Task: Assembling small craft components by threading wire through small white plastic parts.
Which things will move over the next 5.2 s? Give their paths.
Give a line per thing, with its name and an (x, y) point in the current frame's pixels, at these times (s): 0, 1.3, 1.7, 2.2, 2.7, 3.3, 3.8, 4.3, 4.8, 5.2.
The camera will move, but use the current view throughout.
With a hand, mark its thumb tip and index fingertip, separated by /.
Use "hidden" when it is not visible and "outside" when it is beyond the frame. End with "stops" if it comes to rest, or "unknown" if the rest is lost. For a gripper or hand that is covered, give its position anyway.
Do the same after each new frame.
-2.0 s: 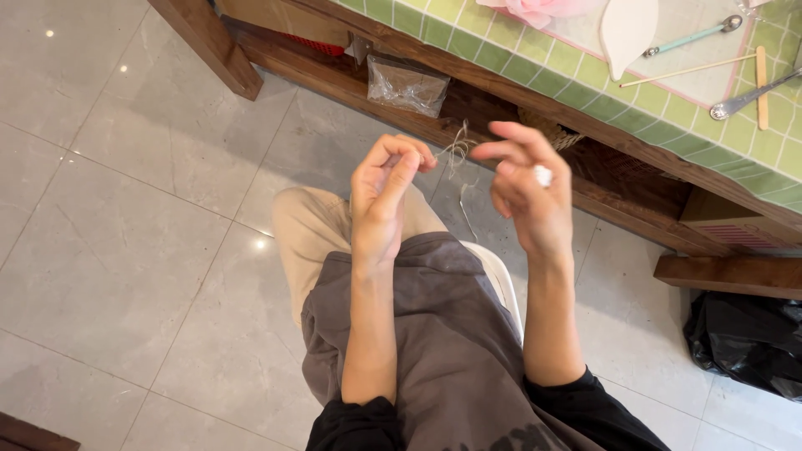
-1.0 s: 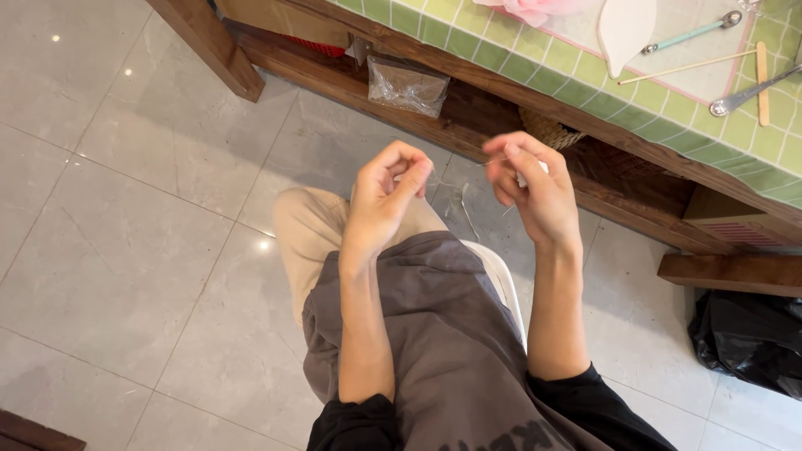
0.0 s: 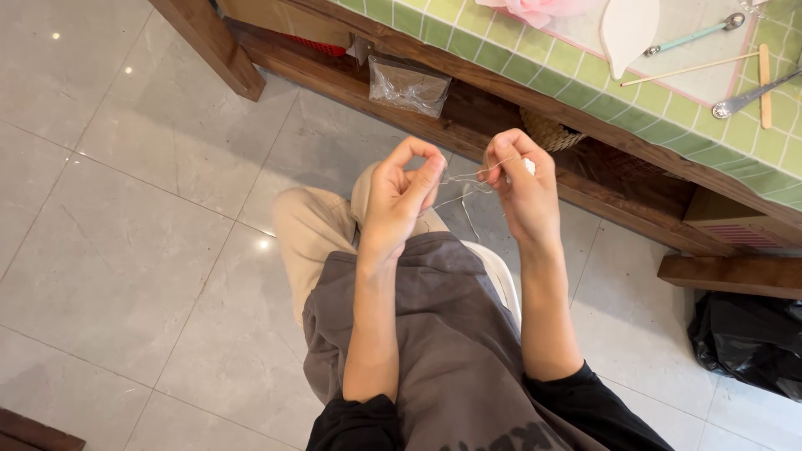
thin silver wire with white plastic plug: (464, 180) (449, 192) (451, 187) (460, 183) (462, 178) (468, 177) (463, 200) (439, 176) (455, 184) (448, 189)
left hand: (438, 161)/(439, 166) (410, 185)/(408, 183) (431, 187)/(424, 161) (449, 197)/(449, 194) (462, 187)/(456, 184) (455, 189)/(457, 192) (464, 197)/(461, 176) (396, 156)/(400, 157) (415, 177)/(417, 177) (418, 200)/(425, 193)
right hand: (502, 142)/(495, 154) (477, 188)/(471, 184) (475, 188)/(468, 186) (477, 178)/(472, 177) (473, 177)/(468, 175) (472, 176)/(463, 154) (480, 177)/(476, 183) (476, 204)/(460, 182) (491, 188)/(491, 141) (505, 181)/(499, 157)

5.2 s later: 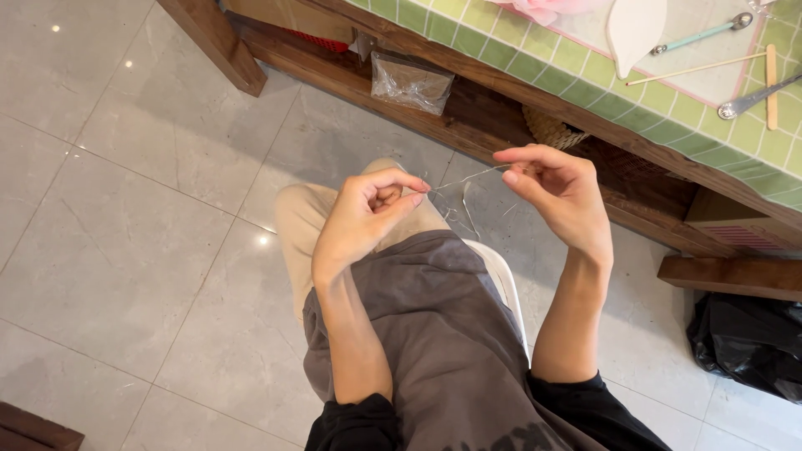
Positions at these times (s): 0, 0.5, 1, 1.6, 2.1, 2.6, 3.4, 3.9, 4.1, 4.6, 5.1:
thin silver wire with white plastic plug: (449, 188) (445, 197) (457, 194) (457, 195) (455, 197) (442, 163) (445, 169) (447, 165) (463, 155) (472, 167) (472, 169)
left hand: (419, 198)/(426, 191) (416, 200)/(414, 199) (427, 197)/(437, 187) (444, 208)/(448, 192) (446, 205)/(447, 200) (425, 150)/(418, 149) (435, 159)/(435, 160) (441, 160)/(436, 164) (449, 161)/(440, 145) (469, 172)/(463, 167) (453, 177)/(459, 172)
right hand: (506, 180)/(501, 156) (494, 188)/(496, 180) (485, 184)/(481, 176) (470, 193)/(469, 191) (464, 189)/(463, 190) (458, 174)/(458, 179) (458, 164)/(448, 179) (453, 182)/(456, 178) (466, 171)/(471, 170) (476, 182)/(481, 178) (480, 177)/(480, 177)

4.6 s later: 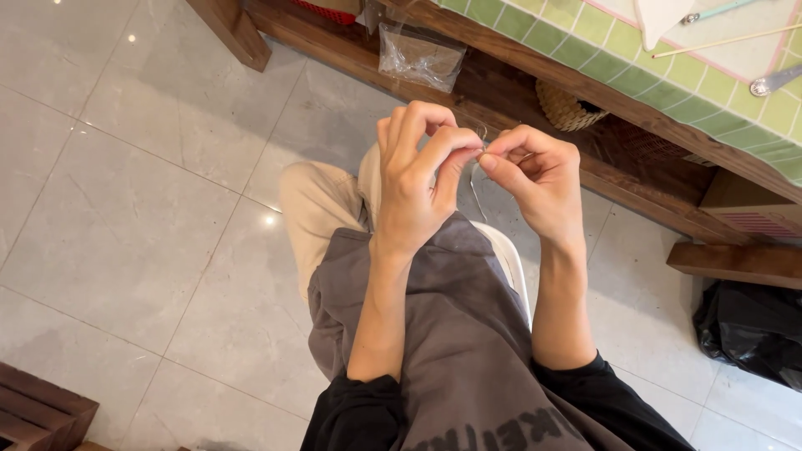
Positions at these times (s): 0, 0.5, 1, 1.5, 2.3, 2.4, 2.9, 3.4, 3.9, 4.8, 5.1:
thin silver wire with white plastic plug: (482, 143) (482, 145) (479, 145) (486, 155) (485, 159) (484, 159) (489, 146) (477, 140) (477, 145) (474, 128) (493, 83)
left hand: (480, 148)/(474, 142) (462, 153)/(469, 148) (478, 148)/(471, 147) (477, 155)/(480, 148) (466, 161)/(476, 156) (464, 161)/(472, 153) (489, 161)/(477, 145) (463, 157)/(468, 161) (474, 157)/(466, 145) (448, 150)/(454, 156) (437, 148)/(432, 126)
right hand: (486, 160)/(491, 155) (490, 154)/(491, 155) (486, 159)/(484, 159) (496, 142)/(487, 149) (530, 126)/(516, 151) (525, 127)/(510, 149) (541, 127)/(522, 142) (557, 145)/(543, 163) (487, 189)/(501, 184) (540, 134)/(529, 154) (565, 117)/(543, 134)

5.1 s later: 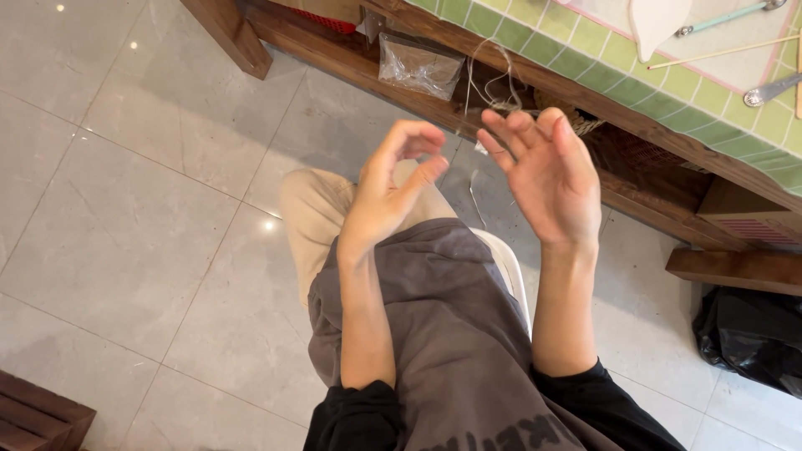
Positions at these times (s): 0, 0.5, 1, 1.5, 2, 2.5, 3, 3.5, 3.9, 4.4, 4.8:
thin silver wire with white plastic plug: (496, 90) (547, 104) (527, 95) (500, 113) (469, 136) (474, 130) (471, 133) (453, 124) (470, 97) (485, 100) (505, 122)
left hand: (440, 154)/(435, 131) (474, 191)/(476, 186) (425, 156)/(418, 156) (447, 151)/(458, 140) (459, 149)/(454, 155) (471, 160)/(466, 165) (466, 156)/(460, 161) (445, 134)/(442, 141) (439, 142)/(449, 126) (394, 134)/(401, 113) (322, 138)/(325, 114)
right hand: (567, 125)/(546, 141) (587, 125)/(581, 144) (551, 134)/(561, 147) (520, 162)/(539, 166) (502, 164)/(511, 171) (504, 154)/(515, 168) (505, 155)/(513, 171) (491, 134)/(490, 149) (511, 123)/(504, 133) (540, 114)/(528, 129) (582, 104)/(570, 118)

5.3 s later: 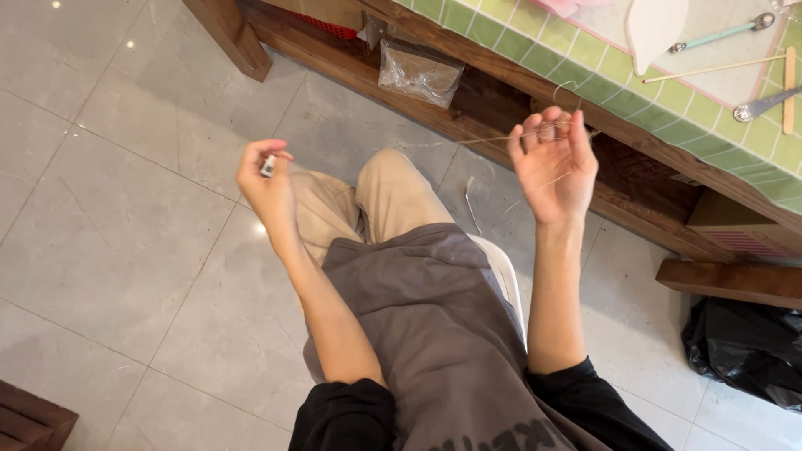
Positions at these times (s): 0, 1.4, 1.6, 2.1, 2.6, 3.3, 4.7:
thin silver wire with white plastic plug: (501, 137) (429, 151) (423, 157) (445, 162) (468, 143) (458, 134) (456, 143)
left hand: (283, 153)/(278, 144) (328, 129)/(353, 149) (300, 127)/(328, 149) (325, 128)/(341, 135) (465, 152)/(469, 151) (451, 156)/(452, 162) (369, 127)/(379, 151)
right hand: (581, 116)/(562, 124) (477, 162)/(475, 151) (472, 177)/(470, 145) (481, 168)/(463, 167) (487, 149)/(480, 137) (473, 142)/(467, 146) (483, 145)/(481, 149)

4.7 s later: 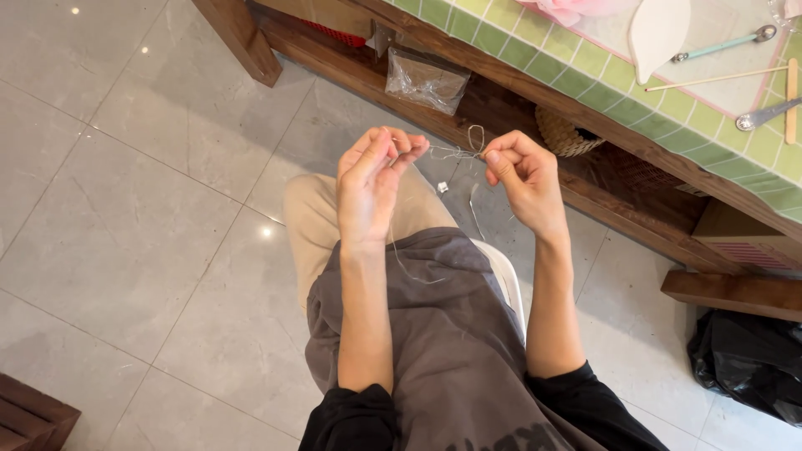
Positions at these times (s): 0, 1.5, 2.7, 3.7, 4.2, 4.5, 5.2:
thin silver wire with white plastic plug: (464, 150) (460, 155) (436, 190) (429, 175) (439, 156) (442, 159) (458, 164)
left hand: (379, 132)/(388, 156) (412, 175)/(405, 81) (366, 144)/(374, 107) (418, 140)/(433, 142) (442, 146)/(442, 138) (442, 138)/(451, 134) (447, 137)/(474, 122)
right hand: (490, 153)/(488, 156) (485, 169)/(478, 171) (455, 195)/(445, 190) (447, 191)/(443, 180) (442, 177)/(451, 170) (457, 161)/(447, 170) (468, 177)/(457, 183)

